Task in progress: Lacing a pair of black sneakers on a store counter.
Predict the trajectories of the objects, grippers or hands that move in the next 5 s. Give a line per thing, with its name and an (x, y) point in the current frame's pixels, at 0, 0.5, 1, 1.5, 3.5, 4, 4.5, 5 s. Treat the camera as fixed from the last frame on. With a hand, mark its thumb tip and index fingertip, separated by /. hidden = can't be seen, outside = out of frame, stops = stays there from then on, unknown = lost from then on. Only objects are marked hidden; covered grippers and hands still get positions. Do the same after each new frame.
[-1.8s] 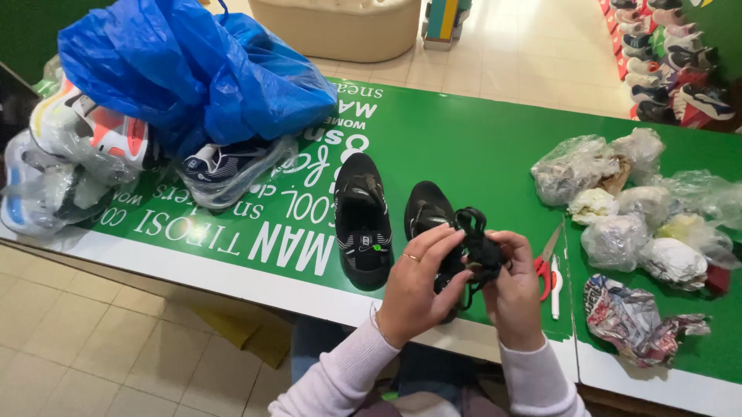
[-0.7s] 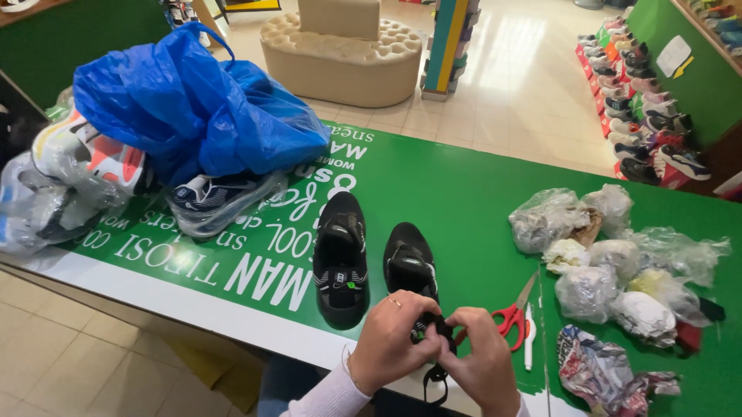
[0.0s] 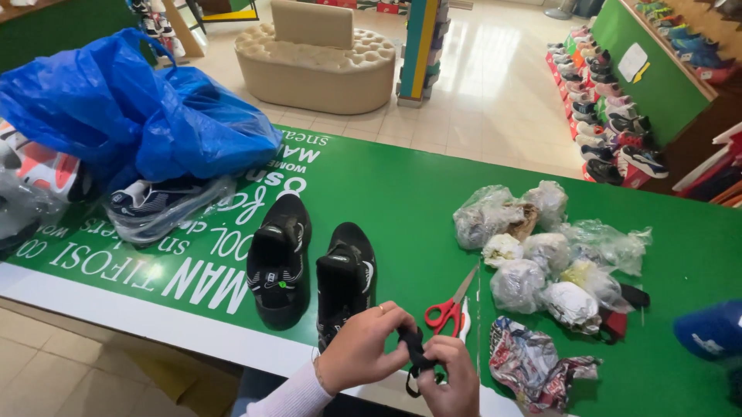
black shoelace: (415, 350) (416, 372) (365, 331) (429, 272) (502, 301) (492, 290) (427, 293) (423, 298)
black shoelace: (415, 352) (390, 367) (323, 326) (352, 270) (370, 204) (368, 203) (338, 199) (338, 199)
left hand: (406, 347)/(411, 334) (376, 360)/(382, 349) (296, 325)/(322, 310) (290, 265)/(307, 277) (364, 164)/(365, 166) (362, 166)/(362, 171) (381, 223)/(389, 187) (331, 309)/(325, 275)
right hand: (425, 371)/(426, 354) (417, 387)/(426, 369) (402, 328)/(407, 320) (502, 266)/(503, 263) unknown

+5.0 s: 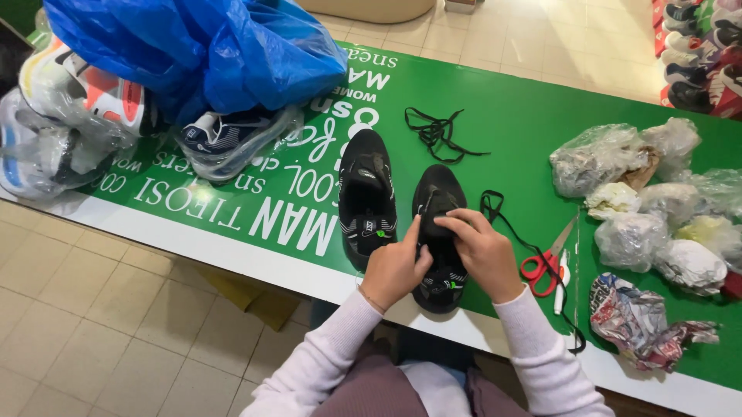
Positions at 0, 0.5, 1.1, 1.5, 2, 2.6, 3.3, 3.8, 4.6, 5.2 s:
black sneaker: (439, 237) (453, 243) (452, 271) (456, 278) (458, 269) (453, 296) (445, 280) (446, 279) (446, 281) (438, 283)
black shoelace: (527, 246) (527, 246) (527, 246) (539, 245) (526, 264) (511, 237) (513, 229) (513, 230) (513, 222) (498, 223)
left hand: (423, 251)/(414, 215) (441, 259)/(460, 210) (453, 277)/(466, 265) (448, 311)/(464, 276) (491, 286)/(503, 279) (485, 256)/(463, 264) (446, 251)/(447, 237) (454, 249)/(453, 248) (459, 244)/(454, 243) (454, 232)/(450, 235)
right hand: (457, 235)/(438, 221) (459, 260)/(482, 212) (470, 294)/(473, 258) (496, 311)/(479, 297) (535, 261)/(523, 241) (495, 266)/(483, 251) (476, 240)/(475, 237) (474, 240)/(473, 236) (470, 235)/(468, 233) (465, 243)/(461, 229)

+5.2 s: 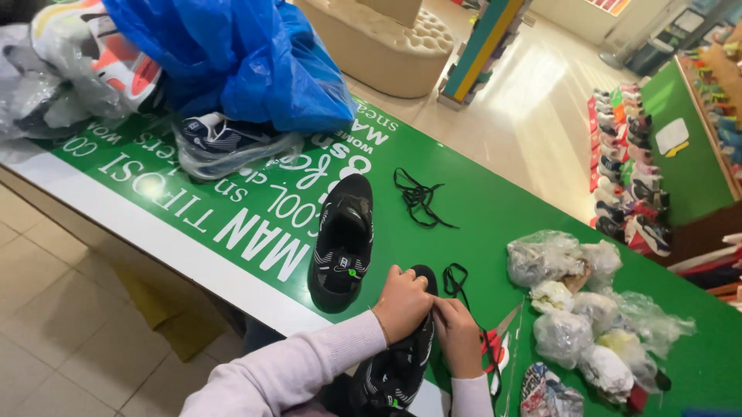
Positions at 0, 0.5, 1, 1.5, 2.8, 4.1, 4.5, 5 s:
black sneaker: (401, 347) (397, 346) (395, 347) (400, 349) (427, 343) (439, 341) stops
black shoelace: (466, 301) (457, 293) (463, 298) (464, 300) (492, 310) (490, 295) (478, 287) (455, 292)
left hand: (426, 300)/(421, 302) (421, 304)/(414, 305) (419, 313)/(421, 307) (422, 306)/(419, 303) (439, 365)/(437, 364) (460, 315)/(482, 282) (458, 272)/(465, 269) (439, 272)/(445, 266)
right hand: (433, 313)/(432, 299) (433, 324)/(425, 299) (428, 327)/(431, 304) (413, 348)/(429, 307) (422, 356)/(441, 325) (496, 278)/(499, 268) (497, 281)/(497, 276) (458, 271)/(455, 265)

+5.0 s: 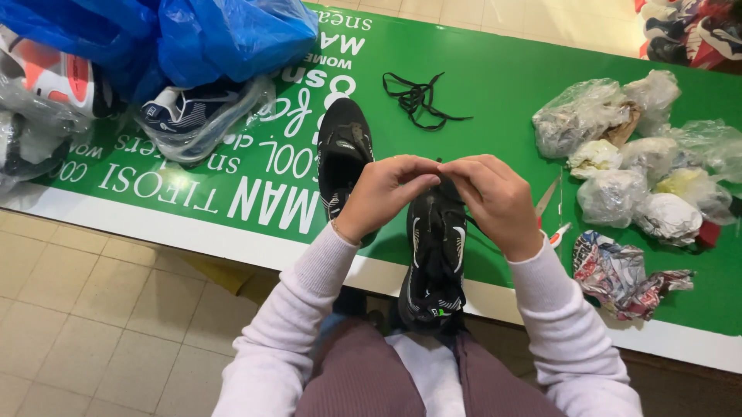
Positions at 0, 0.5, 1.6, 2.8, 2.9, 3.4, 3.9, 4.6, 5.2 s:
black shoelace: (454, 197) (486, 213) (499, 221) (496, 216) (496, 215) (491, 212) (507, 227) (502, 234) (501, 233)
left hand: (433, 180)/(439, 171) (404, 193)/(402, 200) (420, 191)/(417, 197) (435, 217)/(411, 211) (434, 214)/(416, 209) (426, 208)/(413, 204) (426, 213)/(420, 212) stops
right hand: (451, 173)/(446, 168) (435, 222)/(433, 216) (434, 217)/(432, 211) (434, 215)/(430, 208) (434, 218)/(430, 211) (433, 224)/(433, 219) (437, 225)/(437, 222) (437, 226)/(432, 217) (440, 220)/(439, 212)

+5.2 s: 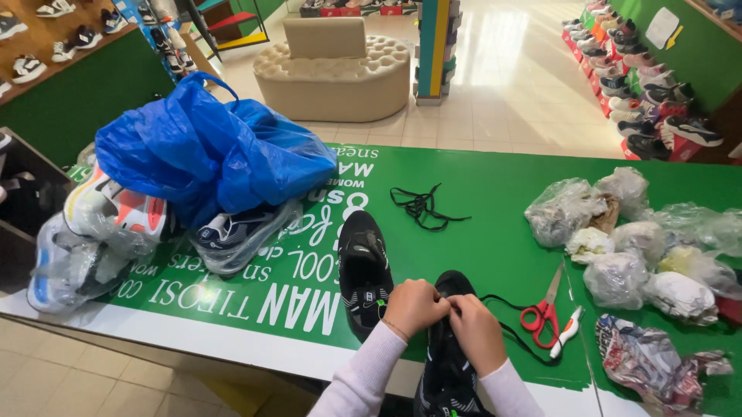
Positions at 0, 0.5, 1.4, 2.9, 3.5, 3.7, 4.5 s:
black sneaker: (449, 353) (452, 351) (463, 343) (468, 347) (471, 345) (469, 346) (464, 345)
black shoelace: (510, 319) (513, 324) (513, 322) (513, 317) (510, 307) (496, 296) (479, 305)
left hand: (441, 303)/(432, 303) (439, 307)/(434, 307) (463, 348)/(443, 311) (441, 308)/(445, 296) (438, 311)/(441, 295) (437, 309)/(441, 293) (452, 315)/(456, 309)
right hand: (451, 312)/(449, 304) (449, 314)/(450, 308) (452, 303)/(454, 299) (457, 304)/(459, 303) (459, 316)/(462, 311) (470, 327)/(476, 328) (488, 335)/(487, 330)

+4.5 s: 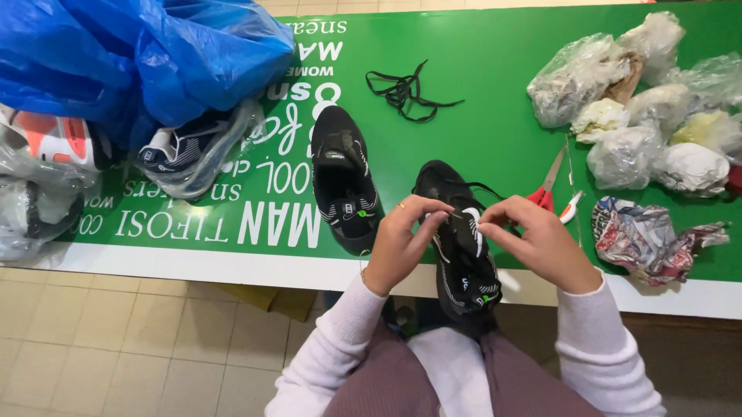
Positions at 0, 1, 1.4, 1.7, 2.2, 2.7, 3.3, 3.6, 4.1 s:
black sneaker: (458, 246) (458, 246) (458, 246) (458, 246) (458, 246) (458, 246) (458, 257) (454, 259) (457, 270)
black shoelace: (478, 203) (477, 200) (473, 201) (470, 199) (469, 195) (492, 196) (492, 206) (469, 195) (503, 217)
left hand: (446, 217)/(450, 211) (467, 236)/(471, 232) (452, 216)/(456, 214) (449, 206)/(453, 202) (454, 206)/(457, 201) (440, 182)/(442, 176) (442, 178)/(437, 177) (442, 182)/(437, 181) (468, 190)/(458, 187)
right hand: (485, 234)/(484, 228) (497, 199)/(492, 185) (476, 208)/(482, 199) (468, 218)/(473, 201) (463, 207)/(463, 195) (475, 229)/(472, 222) (470, 254)/(470, 247) (479, 215)/(475, 207) (480, 273)/(480, 270)

